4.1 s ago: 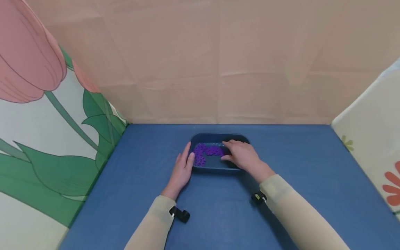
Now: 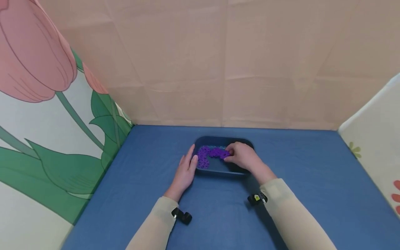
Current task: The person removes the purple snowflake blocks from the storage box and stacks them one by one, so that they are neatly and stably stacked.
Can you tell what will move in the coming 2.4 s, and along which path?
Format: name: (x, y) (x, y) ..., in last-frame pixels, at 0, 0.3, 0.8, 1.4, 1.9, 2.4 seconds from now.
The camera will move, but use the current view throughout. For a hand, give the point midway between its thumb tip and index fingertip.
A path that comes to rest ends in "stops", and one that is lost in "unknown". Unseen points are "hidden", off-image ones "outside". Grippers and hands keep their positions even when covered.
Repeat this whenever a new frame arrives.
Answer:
purple snowflake block: (226, 153) (228, 153) (236, 147) (260, 142) (272, 145) (270, 149)
right hand: (233, 156) (235, 154) (244, 149) (268, 143) (280, 146) (280, 150)

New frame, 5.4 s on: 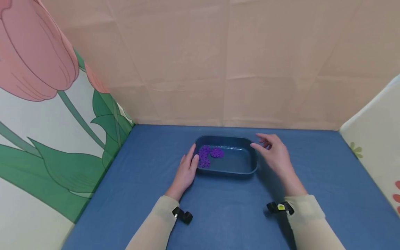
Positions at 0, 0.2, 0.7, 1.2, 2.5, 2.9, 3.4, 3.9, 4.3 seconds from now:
right hand: (261, 140) (250, 139) (229, 144) (222, 147) (222, 152) stops

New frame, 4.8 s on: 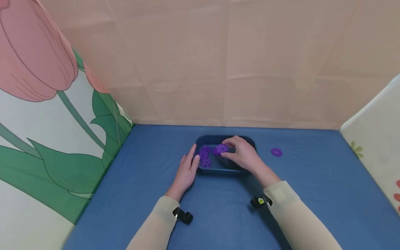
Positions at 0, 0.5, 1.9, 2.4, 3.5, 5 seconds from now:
purple snowflake block: (223, 149) (234, 149) (276, 142) (279, 147) (278, 151) (277, 151)
right hand: (229, 149) (240, 150) (282, 143) (287, 147) (284, 151) (284, 152)

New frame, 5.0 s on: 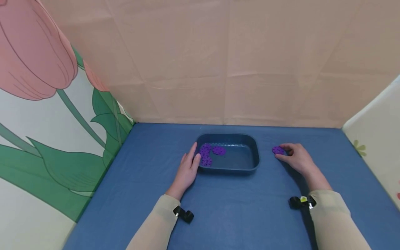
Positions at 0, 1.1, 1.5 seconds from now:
right hand: (286, 150) (265, 140) (241, 142)

